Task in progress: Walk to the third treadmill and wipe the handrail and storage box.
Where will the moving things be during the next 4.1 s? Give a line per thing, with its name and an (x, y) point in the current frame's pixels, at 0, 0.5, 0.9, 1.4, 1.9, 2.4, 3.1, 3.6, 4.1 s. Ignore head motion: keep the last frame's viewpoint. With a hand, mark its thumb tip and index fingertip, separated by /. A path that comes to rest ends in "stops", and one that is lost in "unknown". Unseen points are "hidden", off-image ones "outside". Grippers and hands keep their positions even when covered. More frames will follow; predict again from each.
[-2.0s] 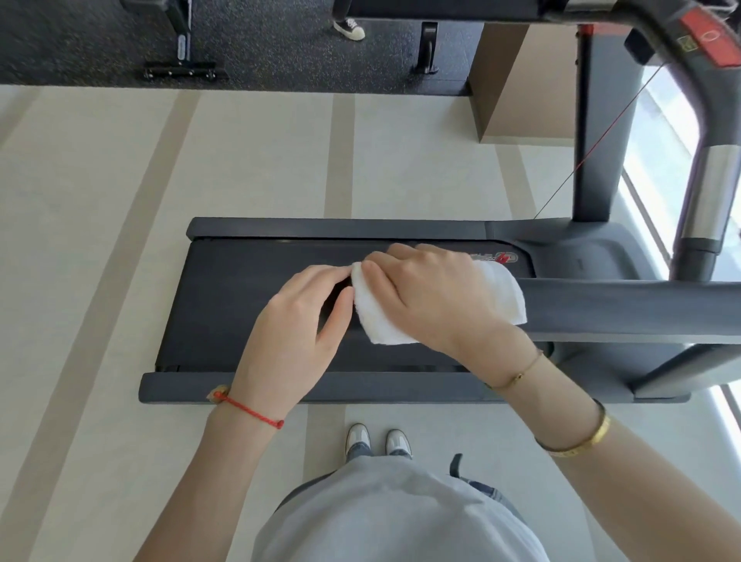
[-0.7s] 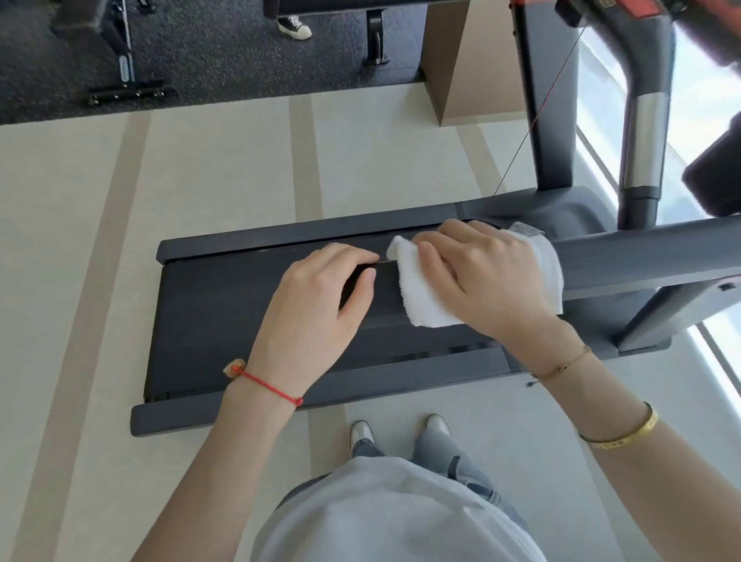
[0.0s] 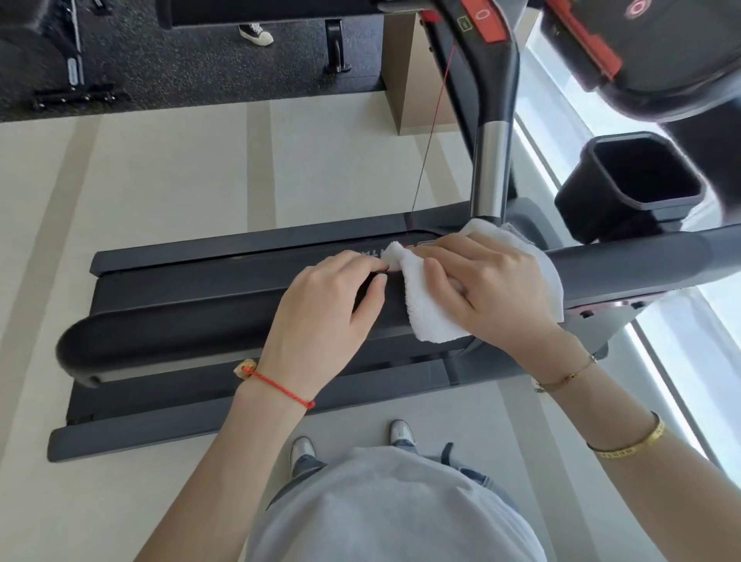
white cleaning cloth: (469, 284) (565, 274) (633, 264) (641, 263) (492, 282) (392, 298) (272, 308) (222, 315) (196, 318)
left hand: (377, 276)/(385, 271) (452, 262)/(454, 264) (487, 257)/(488, 262) (484, 257)/(485, 260) (379, 279)/(383, 275) (214, 299)/(225, 292) (106, 314)/(126, 302) (69, 321)/(90, 308) (46, 327)/(76, 309)
right hand: (441, 245)/(419, 253) (529, 235)/(511, 250) (603, 220)/(586, 250) (616, 219)/(591, 243) (446, 247)/(444, 264) (340, 267)/(349, 276) (194, 281)/(223, 292) (155, 292)/(184, 300) (104, 303)/(144, 291)

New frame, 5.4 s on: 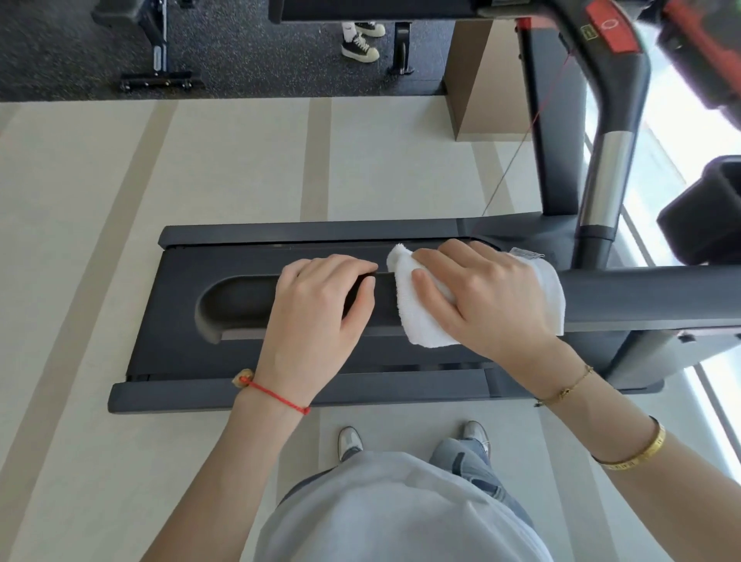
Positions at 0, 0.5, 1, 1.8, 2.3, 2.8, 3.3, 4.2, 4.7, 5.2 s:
white cleaning cloth: (475, 295) (622, 290) outside outside outside outside (739, 178) outside outside outside
left hand: (365, 280)/(372, 273) (538, 278)/(534, 273) (663, 274)/(656, 273) outside/(740, 221) (733, 185)/(710, 166) (726, 191)/(706, 177) (736, 188)/(700, 181) (727, 184)/(712, 165) (724, 185)/(715, 164) (735, 184)/(723, 164)
right hand: (428, 258)/(431, 269) (580, 261)/(564, 263) (700, 273)/(678, 257) outside outside outside (740, 173)/(709, 150) outside outside outside

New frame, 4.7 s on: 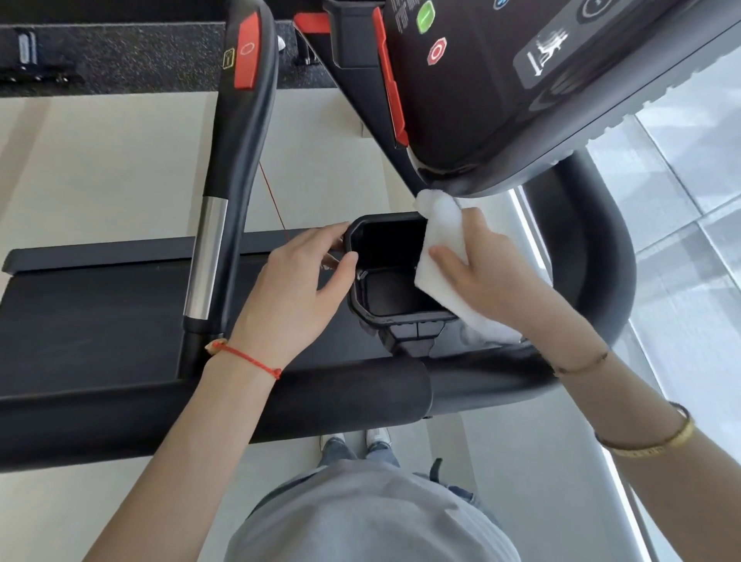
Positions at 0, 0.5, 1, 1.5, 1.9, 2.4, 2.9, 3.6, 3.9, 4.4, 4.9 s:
white cleaning cloth: (454, 267) (431, 289) (440, 303) (454, 292) (465, 274) (445, 258) (385, 231) (386, 238) (409, 245) (439, 252) (458, 270)
right hand: (436, 242)/(457, 238) (431, 280)/(409, 266) (417, 334)/(418, 316) (435, 289)/(450, 274) (432, 252)/(466, 252) (425, 234)/(437, 209) (371, 229)/(378, 196) (379, 231)/(358, 195) (404, 241)/(386, 193) (425, 244)/(430, 187) (430, 265)/(463, 255)

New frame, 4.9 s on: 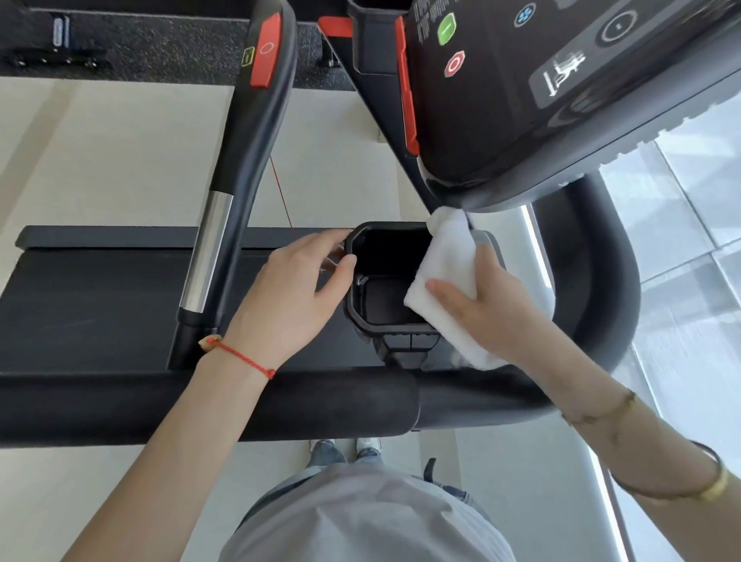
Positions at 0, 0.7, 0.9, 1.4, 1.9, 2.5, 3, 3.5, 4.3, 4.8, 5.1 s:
white cleaning cloth: (459, 285) (458, 288) (447, 267) (446, 265) (461, 303) (430, 319) (419, 317) (379, 313) (433, 317) (440, 280) (447, 280)
left hand: (351, 254)/(361, 230) (347, 255)/(359, 232) (349, 256)/(359, 232) (348, 258)/(360, 232) (348, 258)/(358, 232) (343, 257)/(354, 230) (332, 254)/(350, 230) (310, 252)/(330, 234) (337, 262)/(349, 243) (351, 256)/(351, 242) (351, 258)/(353, 241)
right hand: (430, 277)/(465, 270) (429, 283)/(466, 275) (427, 251)/(447, 231) (426, 246)/(446, 229) (455, 313)/(444, 256) (399, 352)/(398, 325) (371, 340)/(378, 311) (334, 310)/(331, 245) (392, 340)/(408, 315) (421, 270)/(456, 248) (425, 278)/(456, 264)

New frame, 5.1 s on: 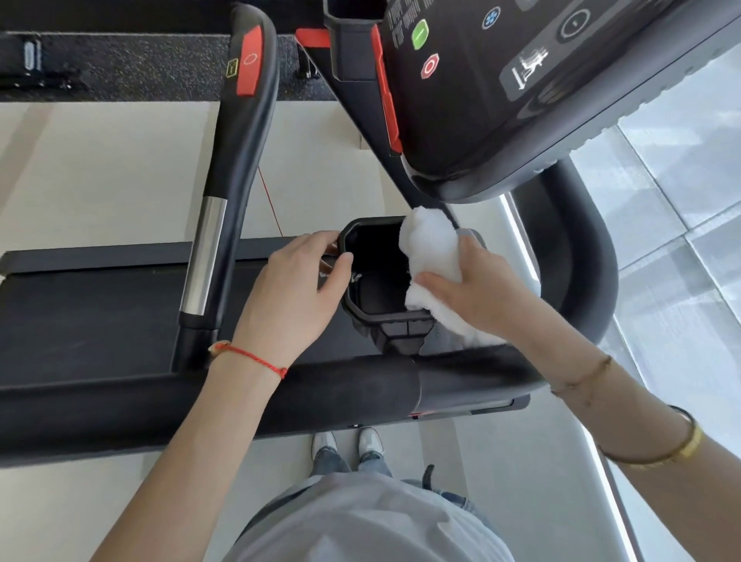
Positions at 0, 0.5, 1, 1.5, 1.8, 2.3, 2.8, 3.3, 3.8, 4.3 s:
white cleaning cloth: (439, 269) (433, 257) (431, 267) (422, 263) (426, 257) (438, 266) (411, 288) (412, 295) (422, 296) (420, 360)
left hand: (345, 251)/(346, 236) (347, 251)/(351, 235) (346, 253)/(350, 233) (348, 252)/(348, 229) (346, 249)/(342, 227) (346, 249)/(342, 225) (346, 250)/(344, 229) (347, 250)/(349, 230) (319, 273)/(325, 239) (289, 350)/(301, 307)
right hand: (417, 268)/(446, 253) (412, 248)/(436, 231) (433, 286)/(415, 224) (408, 286)/(381, 279) (400, 285)/(407, 299) (429, 295)/(415, 291) (376, 329)/(359, 289) (368, 331)/(365, 293) (374, 335)/(374, 273) (361, 388)/(371, 316)

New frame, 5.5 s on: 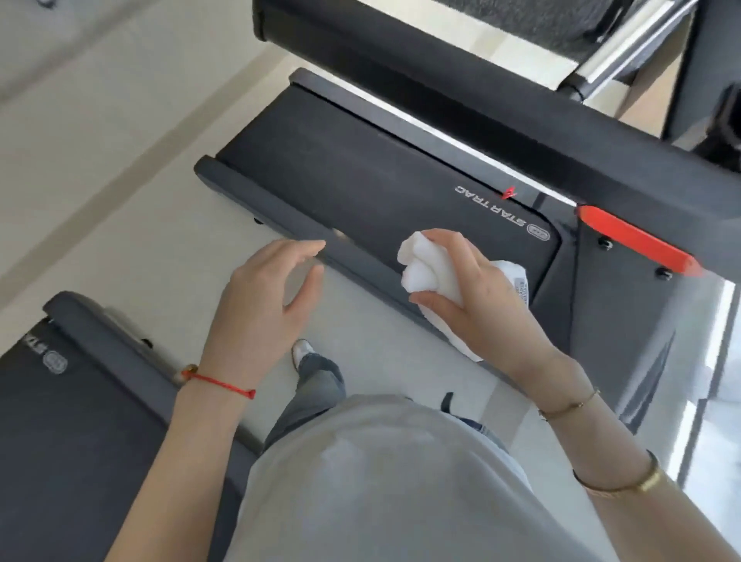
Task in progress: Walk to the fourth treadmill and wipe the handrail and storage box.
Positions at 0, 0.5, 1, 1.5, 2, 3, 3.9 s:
white cleaning cloth: (452, 287) (190, 182) (82, 106) outside outside outside outside
left hand: (313, 267)/(320, 247) (44, 197)/(50, 179) outside outside outside outside outside
right hand: (413, 292)/(423, 242) (161, 195)/(155, 150) (55, 117)/(44, 78) outside outside outside outside

